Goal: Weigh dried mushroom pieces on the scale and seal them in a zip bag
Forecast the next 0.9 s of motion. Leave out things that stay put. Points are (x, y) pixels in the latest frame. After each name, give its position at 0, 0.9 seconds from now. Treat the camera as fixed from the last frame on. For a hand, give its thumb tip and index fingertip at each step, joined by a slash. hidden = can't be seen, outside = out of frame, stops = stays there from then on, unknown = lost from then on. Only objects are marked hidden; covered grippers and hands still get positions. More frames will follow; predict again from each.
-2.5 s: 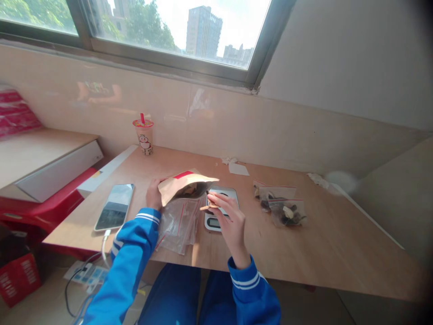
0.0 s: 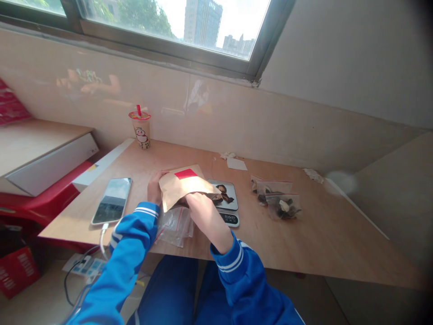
right hand: (187, 199)/(177, 201) (232, 191)/(231, 186)

